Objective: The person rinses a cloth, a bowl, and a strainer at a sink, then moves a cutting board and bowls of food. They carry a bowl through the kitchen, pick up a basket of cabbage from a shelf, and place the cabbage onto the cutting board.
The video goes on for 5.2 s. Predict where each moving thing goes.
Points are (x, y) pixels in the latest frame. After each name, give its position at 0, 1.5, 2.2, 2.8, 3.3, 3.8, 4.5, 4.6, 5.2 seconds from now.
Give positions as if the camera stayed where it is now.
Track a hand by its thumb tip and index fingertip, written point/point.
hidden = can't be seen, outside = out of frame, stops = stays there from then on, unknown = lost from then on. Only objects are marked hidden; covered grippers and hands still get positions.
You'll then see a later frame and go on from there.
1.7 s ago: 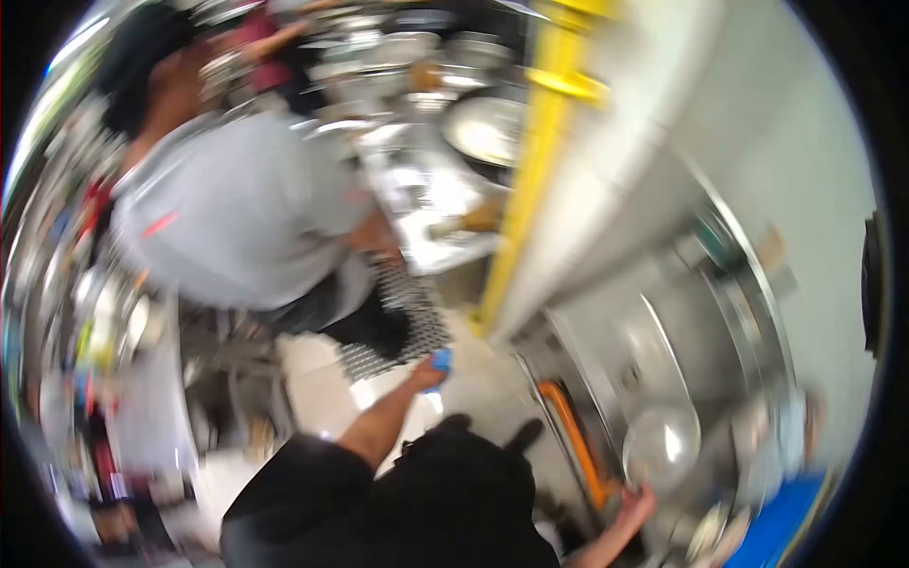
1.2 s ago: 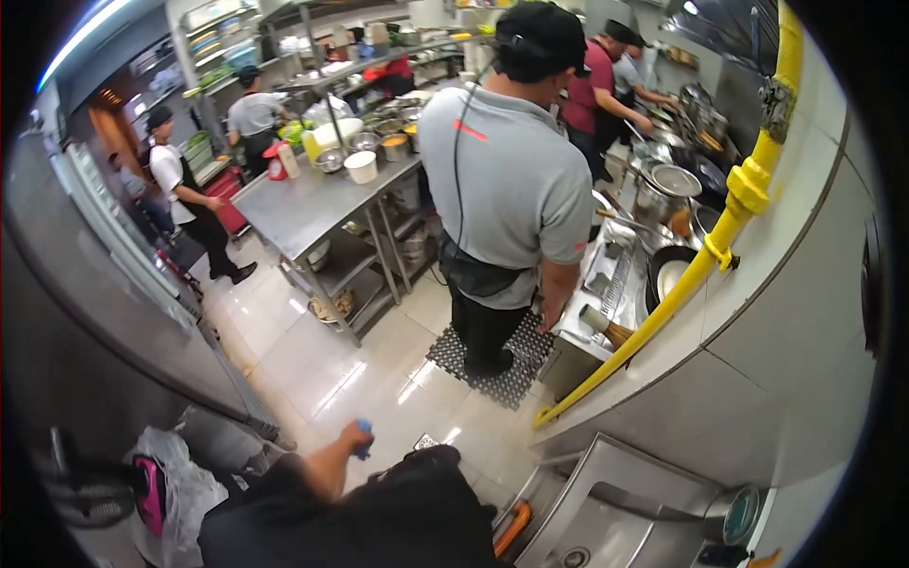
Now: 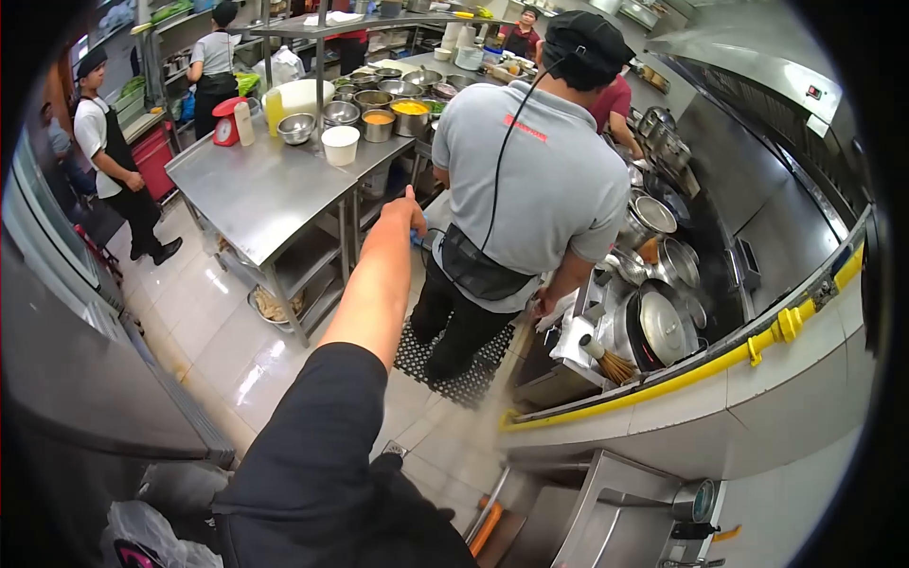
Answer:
blue cloth: (416, 236) (290, 489) (412, 268) (570, 496) (675, 489) (729, 498) (667, 552) (662, 557) (665, 544)
steel sponge pot: (696, 500) (696, 500) (696, 500) (696, 500) (696, 500) (700, 499) (664, 539) (660, 545) (666, 538)
white sponge: hidden hidden hidden (712, 500) (712, 500) (712, 500) (676, 531) (671, 536) (668, 527)
left hand: (421, 236)/(403, 186) (302, 495)/(297, 484) (419, 269)/(427, 245) (574, 497)/(576, 490) (679, 493)/(679, 482) (730, 501)/(734, 491) (662, 552)/(674, 551) (668, 557)/(674, 546) (653, 548)/(659, 548)
right hand: (578, 548)/(576, 554) (571, 566)/outside (567, 566)/outside outside (690, 565)/(685, 566) (701, 513)/(696, 515) (663, 560)/(659, 560) (657, 565)/(653, 565) (662, 559)/(657, 559)

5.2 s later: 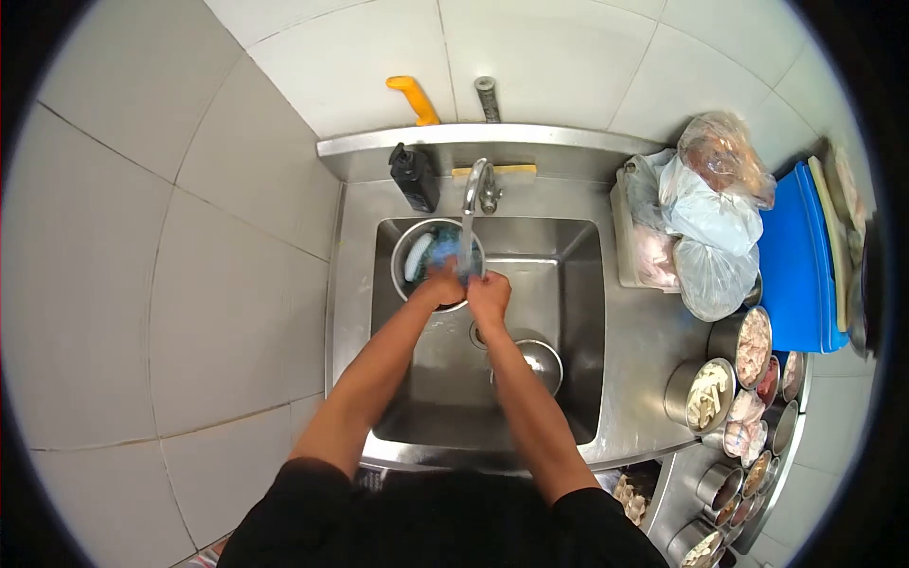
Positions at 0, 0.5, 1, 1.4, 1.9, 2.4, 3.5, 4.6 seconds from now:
blue cloth: (449, 256) (448, 260) (354, 231) (433, 263) (455, 293) (457, 269) (471, 282) (455, 259)
steel sponge pot: (436, 263) (430, 274) (367, 217) (359, 205) stops
white sponge: (418, 256) (411, 271) (378, 235) (355, 210) stops
left hand: (457, 286)/(456, 264) (458, 289)/(462, 267) (361, 230)/(351, 209) (397, 237)/(422, 249) (444, 258)/(461, 257) (458, 265)/(462, 255) (460, 234)/(466, 232) (448, 238)/(473, 232)
right hand: (476, 274)/(476, 283) (467, 281)/(467, 289) (389, 231)/(388, 236) (436, 253)/(445, 257) (449, 266)/(462, 268) (457, 240)/(464, 239) (447, 223)/(459, 228) (474, 219)/(459, 220)

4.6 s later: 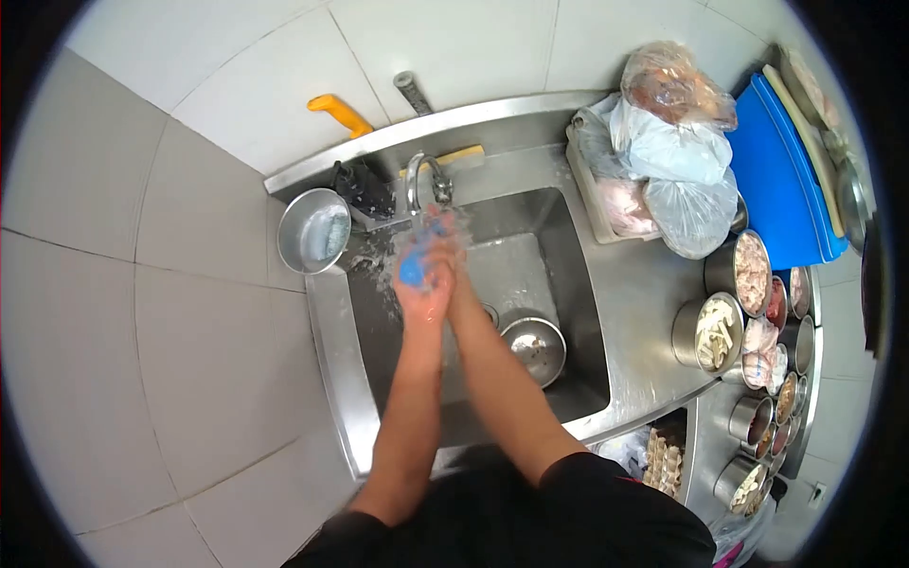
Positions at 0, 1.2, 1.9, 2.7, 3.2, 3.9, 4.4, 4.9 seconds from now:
blue cloth: (418, 261) (447, 260) (420, 253) (435, 232) (425, 259) (446, 351) (361, 445) (359, 463)
steel mixing bowl: (531, 352) (531, 352) (531, 352) (531, 352) (531, 352) (531, 352) (527, 353) (425, 299)
left hand: (402, 244)/(425, 232) (430, 240)/(427, 242) (390, 220)/(400, 217) (427, 219)/(468, 201) (445, 262)/(444, 263) (461, 360)/(464, 362) (386, 461)/(363, 452) (413, 343)/(408, 351)
right hand: (429, 216)/(416, 221) (458, 253)/(454, 227) (424, 279)/(436, 245) (424, 229)/(433, 217) (394, 225)/(401, 229) (428, 313)/(435, 334) (545, 356)/(559, 363) (452, 306)/(451, 307)

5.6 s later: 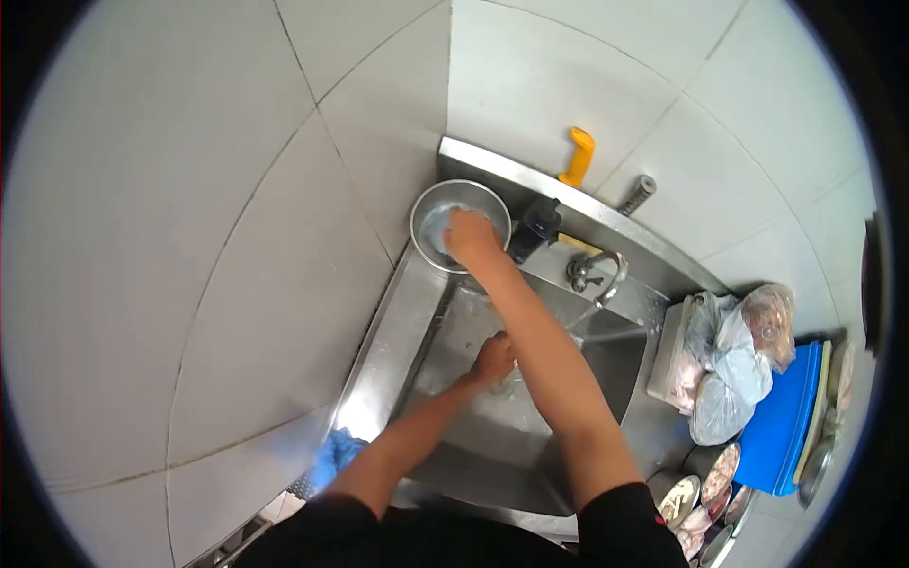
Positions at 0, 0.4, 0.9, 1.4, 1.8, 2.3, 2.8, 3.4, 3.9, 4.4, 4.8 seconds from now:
steel mixing bowl: (500, 341) (497, 349) (523, 345) (542, 350) (539, 373) (482, 362) (463, 355) (545, 367) (600, 353) (597, 342) (560, 374)
white sponge: (446, 231) (497, 250) (473, 373) (458, 331) (488, 337) (527, 383) (494, 364) (461, 227) stops
round metal drain strainer: (497, 381) (497, 381) (497, 381) (497, 381) (497, 381) (497, 381) (497, 381) (497, 381) (494, 383) (471, 398) (519, 449)
left hand: (518, 347)/(523, 336) (469, 375)/(459, 351) (483, 365)/(461, 325) (475, 341)/(474, 330) (482, 355)/(479, 345) (463, 370)/(465, 363) (458, 331)/(442, 319) (533, 333)/(537, 326) (548, 339)/(550, 335) (538, 330)/(545, 327) (530, 318)/(534, 320)
right hand: (450, 226)/(454, 214) (491, 261)/(491, 245) (504, 364)/(508, 370) (484, 359)/(488, 336) (510, 361)/(520, 351) (540, 409)/(544, 386) (521, 376)/(525, 348) (537, 328)/(533, 322) (512, 390)/(519, 380) (496, 402)/(501, 396) (560, 478)/(558, 477)

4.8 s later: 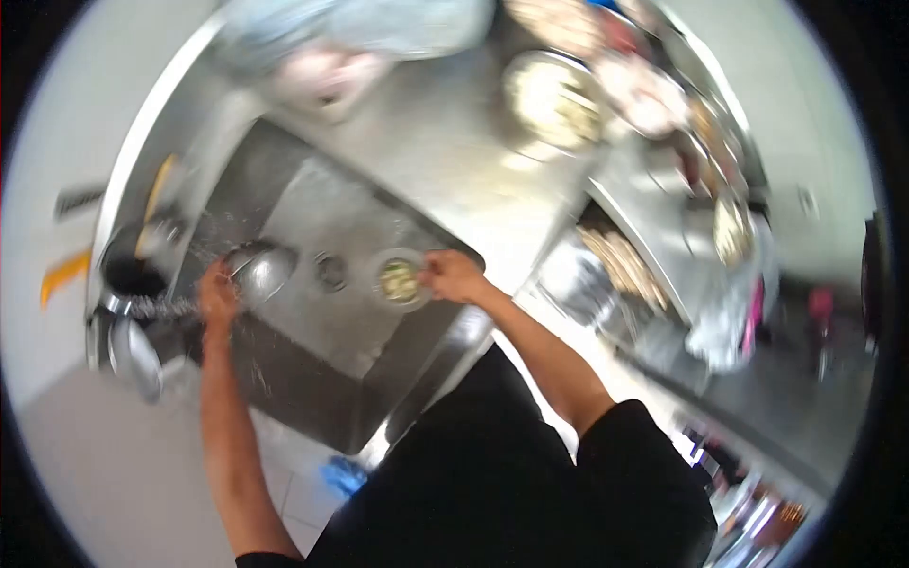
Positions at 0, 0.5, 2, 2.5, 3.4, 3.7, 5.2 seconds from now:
steel mixing bowl: (260, 271) (249, 269) (244, 262) (196, 312) outside hidden outside
round metal drain strainer: (401, 280) (564, 335) (223, 294) (301, 263) stops
left hand: (224, 272)/(228, 266) (205, 255)/(206, 257) (239, 310)/(230, 301) (218, 367)/(203, 352) (277, 18)/outside unknown
right hand: (421, 275)/(426, 271) (592, 333)/(592, 334) (184, 312)/(187, 315) (211, 292)/(207, 245) (558, 63)/outside unknown

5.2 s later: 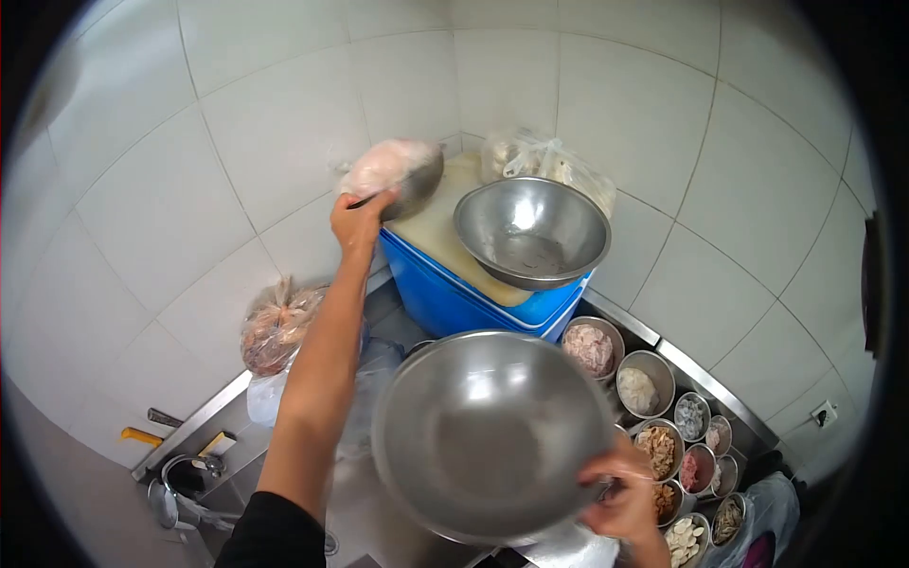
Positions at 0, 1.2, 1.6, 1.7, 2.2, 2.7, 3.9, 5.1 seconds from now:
steel bowl of raw chicken: (393, 176) hidden hidden hidden (419, 168) (419, 168) (419, 168) hidden
steel pot of pale food strips: (455, 494) (455, 494) (455, 494) (453, 495) (492, 546) outside hidden hidden
left hand: (392, 185)/(370, 196) (289, 397)/(287, 402) (234, 504)/(240, 504) (220, 514)/(224, 511) (214, 484)/(217, 481) (222, 500)/(225, 500) (200, 489)/(205, 486) outside
right hand: (567, 515)/(586, 479) (453, 444)/(453, 426) (451, 542)/(459, 542) (462, 517)/(474, 508) outside/(524, 559) outside (379, 482)/(390, 464) (157, 480)/(165, 486)

